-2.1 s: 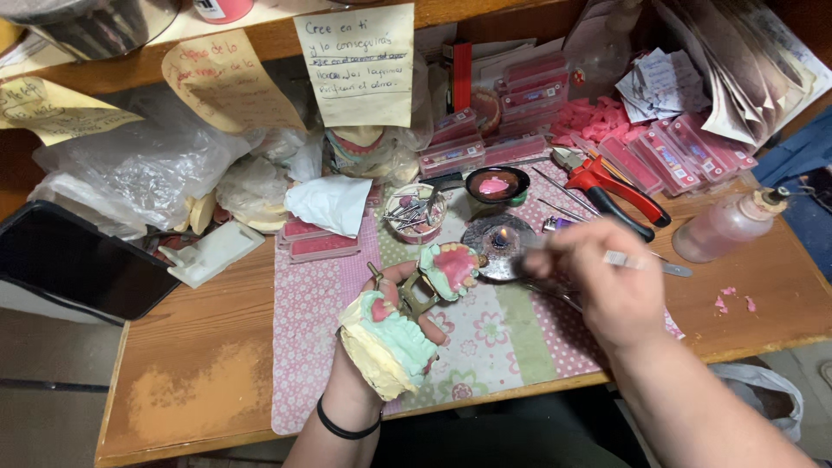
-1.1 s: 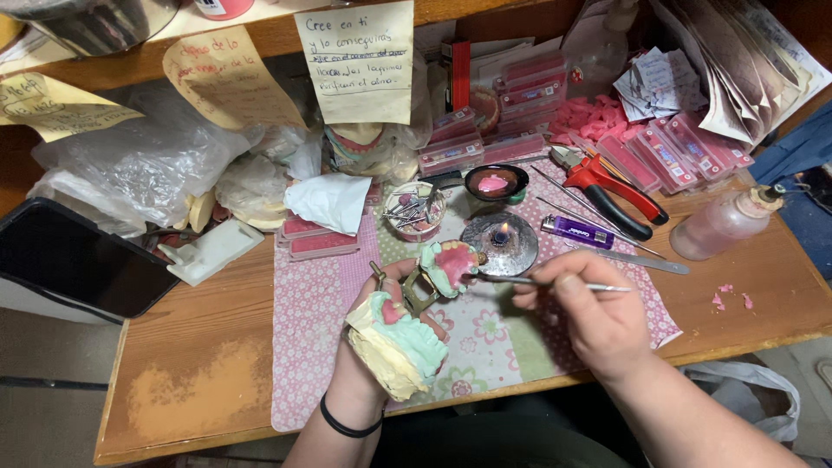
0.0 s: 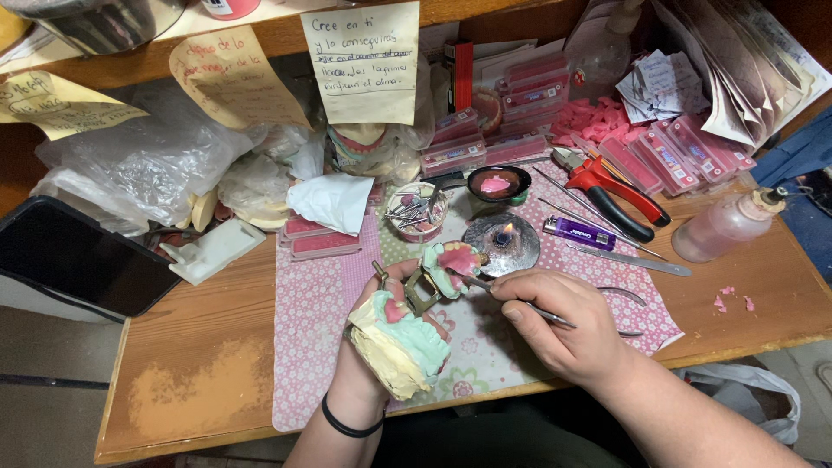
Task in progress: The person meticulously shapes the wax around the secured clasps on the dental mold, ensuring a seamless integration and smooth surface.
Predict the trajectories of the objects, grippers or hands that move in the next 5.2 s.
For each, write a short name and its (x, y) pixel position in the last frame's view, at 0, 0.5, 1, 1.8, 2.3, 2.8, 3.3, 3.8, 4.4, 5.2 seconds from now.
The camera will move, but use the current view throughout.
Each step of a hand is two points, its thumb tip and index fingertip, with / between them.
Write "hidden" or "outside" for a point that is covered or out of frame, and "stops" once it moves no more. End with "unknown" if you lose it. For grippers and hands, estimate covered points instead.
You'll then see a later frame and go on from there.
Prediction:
dental molds on hinged metal articulator: (419, 299) (416, 297) (413, 296) (411, 296) (412, 297) (409, 296) (404, 295) (399, 310) (423, 350) (447, 358)
slim metal wax carving tool: (511, 296) (527, 315) (532, 297) (529, 298) (517, 299) (567, 298) (594, 214) (578, 276) (544, 285) (567, 268)
left hand: (413, 308)/(423, 284) (410, 295)/(410, 264) (392, 301)/(413, 270) (386, 305)/(410, 270) (390, 304)/(413, 267) (379, 305)/(410, 266) (372, 290)/(407, 264) (367, 286)/(414, 273) (397, 321)/(443, 309) (432, 420)/(401, 310)
right hand: (510, 309)/(499, 298) (529, 325)/(513, 316) (537, 306)/(514, 290) (530, 311)/(510, 294) (517, 313)/(502, 295) (561, 297)/(537, 292) (596, 207)/(582, 207) (577, 278)/(549, 267) (482, 350)/(532, 300) (500, 338)/(557, 288)

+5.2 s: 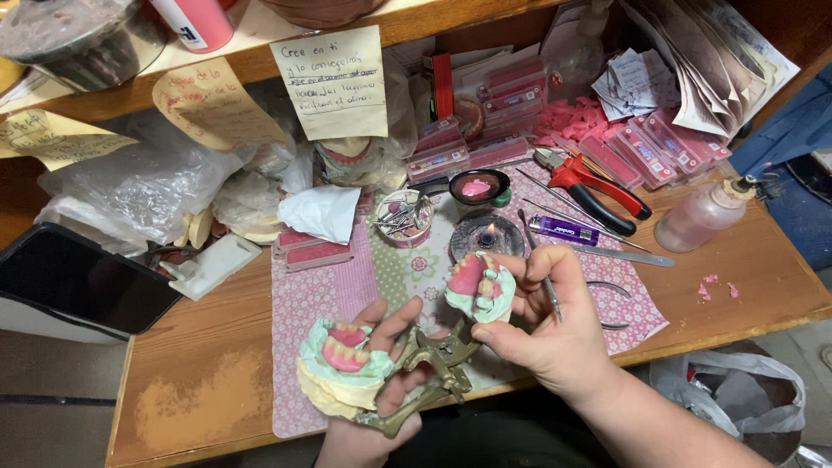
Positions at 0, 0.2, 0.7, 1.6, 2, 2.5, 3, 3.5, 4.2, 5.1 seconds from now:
dental molds on hinged metal articulator: (432, 358) (430, 359) (404, 351) (402, 334) stops
slim metal wax carving tool: (541, 265) (536, 270) (552, 262) (557, 196) (559, 226) (538, 261) (536, 265) (532, 265) (531, 287) (561, 243)
left hand: (418, 417)/(387, 314) (432, 438)/(419, 357) (392, 384)/(378, 330) (388, 364)/(366, 313) (384, 363)/(371, 314) (387, 364)/(370, 314) (382, 363)/(375, 316) (382, 363)/(381, 316) (381, 365)/(379, 317) (389, 360)/(372, 313)
right hand: (481, 335)/(533, 284) (475, 334)/(527, 288) (543, 275)/(534, 244) (570, 188)/(564, 190) (578, 217)/(565, 217) (574, 252)/(559, 249) (562, 264)/(550, 256) (560, 265)/(548, 255) (552, 302)/(541, 287) (566, 234)/(552, 235)

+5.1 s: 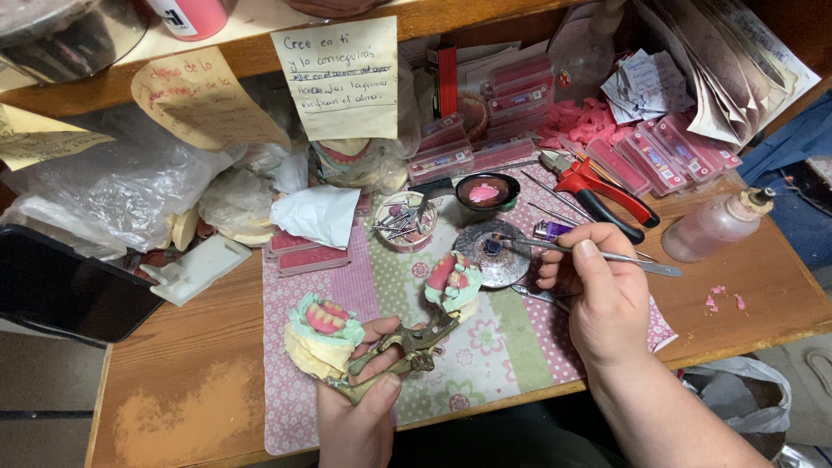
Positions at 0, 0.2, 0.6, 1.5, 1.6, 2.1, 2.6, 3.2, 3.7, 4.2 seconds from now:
slim metal wax carving tool: (576, 251) (575, 252) (576, 254) (551, 314) (549, 317) (552, 322) (554, 327) (553, 326) (550, 317) (549, 308)
right hand: (582, 242)/(566, 242) (583, 243)/(566, 243) (584, 245)/(567, 245) (563, 325)/(541, 311) (560, 328)/(538, 314) (560, 335)/(540, 321) (564, 344)/(543, 327) (560, 342)/(542, 326) (566, 328)/(547, 317) (566, 321)/(548, 310)

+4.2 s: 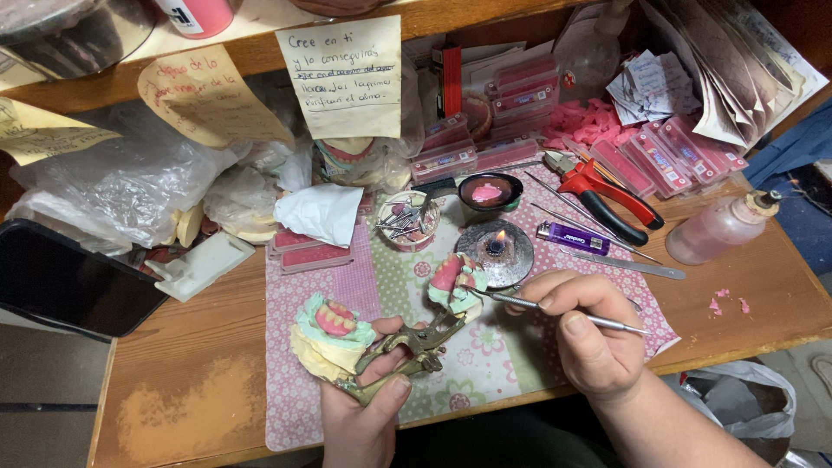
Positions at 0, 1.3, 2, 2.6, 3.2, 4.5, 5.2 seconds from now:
slim metal wax carving tool: (553, 308) (562, 297) (560, 293) (604, 206) (607, 231) (558, 292) (560, 306)
right hand: (569, 321)/(551, 309) (578, 304)/(560, 294) (574, 301)/(558, 290) (609, 200)/(589, 198) (610, 222)/(587, 220) (575, 302)/(554, 291) (579, 315)/(555, 306)

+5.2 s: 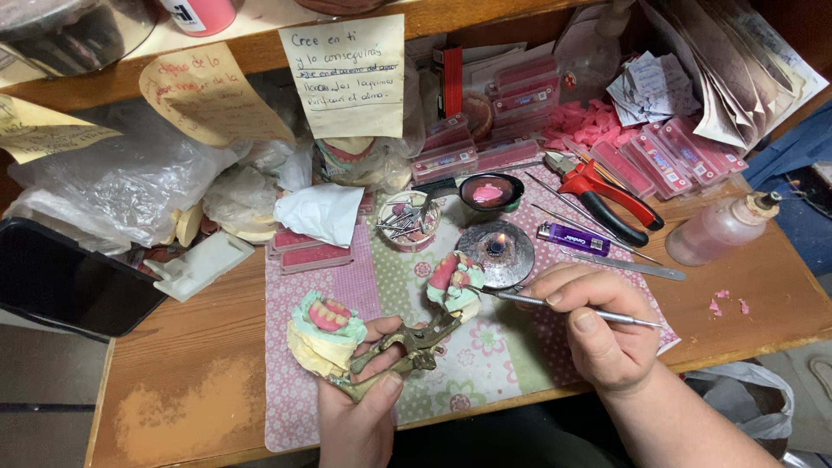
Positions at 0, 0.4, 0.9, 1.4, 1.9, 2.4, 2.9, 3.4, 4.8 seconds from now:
slim metal wax carving tool: (562, 306) (567, 304) (562, 298) (596, 272) (582, 251) (562, 285) (562, 274) (566, 282) (558, 307)
right hand: (580, 315)/(556, 306) (580, 312)/(560, 304) (574, 307)/(554, 297) (605, 272)/(584, 266) (591, 243)/(576, 246) (574, 285)/(555, 286) (572, 275)/(557, 270) (574, 285)/(555, 279) (564, 320)/(542, 301)

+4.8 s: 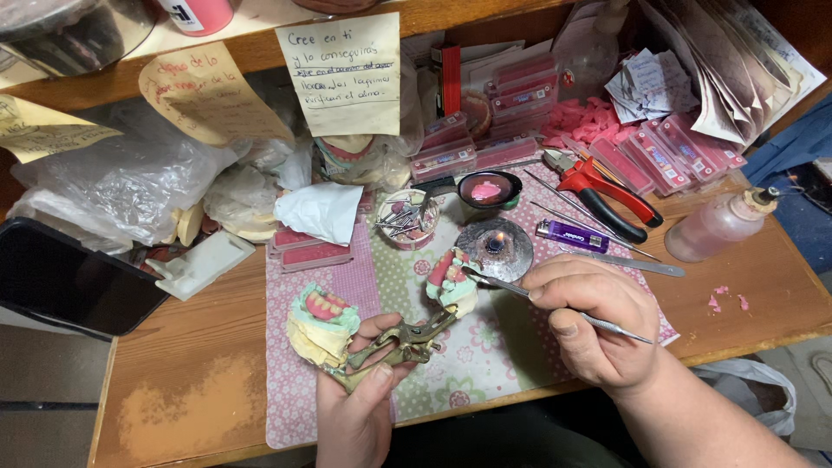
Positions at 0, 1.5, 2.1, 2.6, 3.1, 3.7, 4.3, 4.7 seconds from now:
slim metal wax carving tool: (556, 306) (596, 231) (585, 265) stops
right hand: (563, 318)/(541, 300) (598, 275)/(580, 211) (578, 272)/(569, 261) (583, 261)/(582, 249) (614, 247)/(626, 231) (615, 258)/(613, 233) (602, 258)/(611, 240) (601, 259)/(604, 233)

